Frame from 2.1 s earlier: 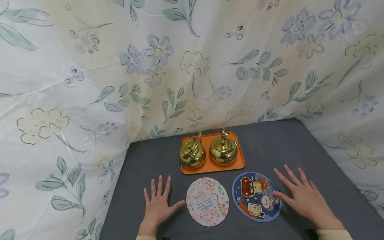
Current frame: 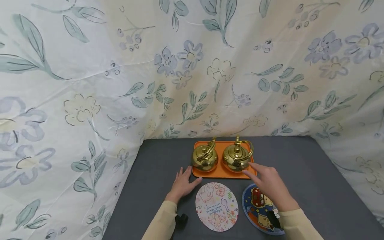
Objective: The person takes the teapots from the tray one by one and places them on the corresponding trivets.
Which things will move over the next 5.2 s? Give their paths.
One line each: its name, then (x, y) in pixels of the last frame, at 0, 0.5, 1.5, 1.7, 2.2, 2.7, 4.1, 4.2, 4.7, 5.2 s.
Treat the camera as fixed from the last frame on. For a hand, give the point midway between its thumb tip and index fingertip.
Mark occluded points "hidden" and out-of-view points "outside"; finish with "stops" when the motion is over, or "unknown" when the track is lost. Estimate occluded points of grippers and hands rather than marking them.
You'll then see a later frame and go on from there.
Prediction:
gold metal teapot: (205, 158) (205, 158) (205, 158) (204, 159) (204, 157) (205, 155) (215, 173) (216, 175) (216, 189) (216, 197)
right hand: (247, 168) (233, 158) (211, 149) (210, 147) (211, 147) (215, 147) (232, 162) (233, 164) (232, 176) (229, 186)

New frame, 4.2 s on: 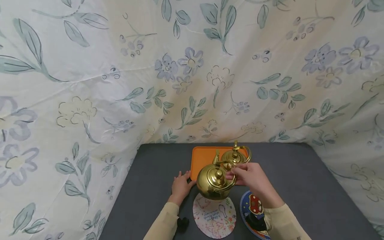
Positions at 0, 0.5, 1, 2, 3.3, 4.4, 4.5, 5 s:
gold metal teapot: (214, 181) (215, 196) (214, 205) stops
right hand: (232, 168) (231, 181) (228, 191) (226, 187) (251, 155) (249, 156) (248, 156) (252, 155)

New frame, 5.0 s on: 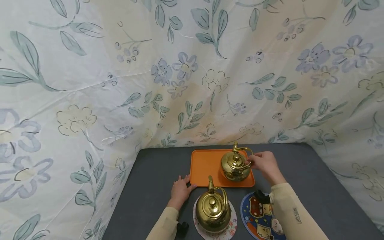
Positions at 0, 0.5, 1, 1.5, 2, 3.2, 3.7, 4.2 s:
gold metal teapot: (235, 166) (241, 169) (245, 174) (248, 184) (253, 192) (266, 206) (268, 211) (269, 215)
right hand: (250, 158) (257, 160) (263, 163) (269, 174) (275, 182) (289, 196) (291, 200) (292, 204)

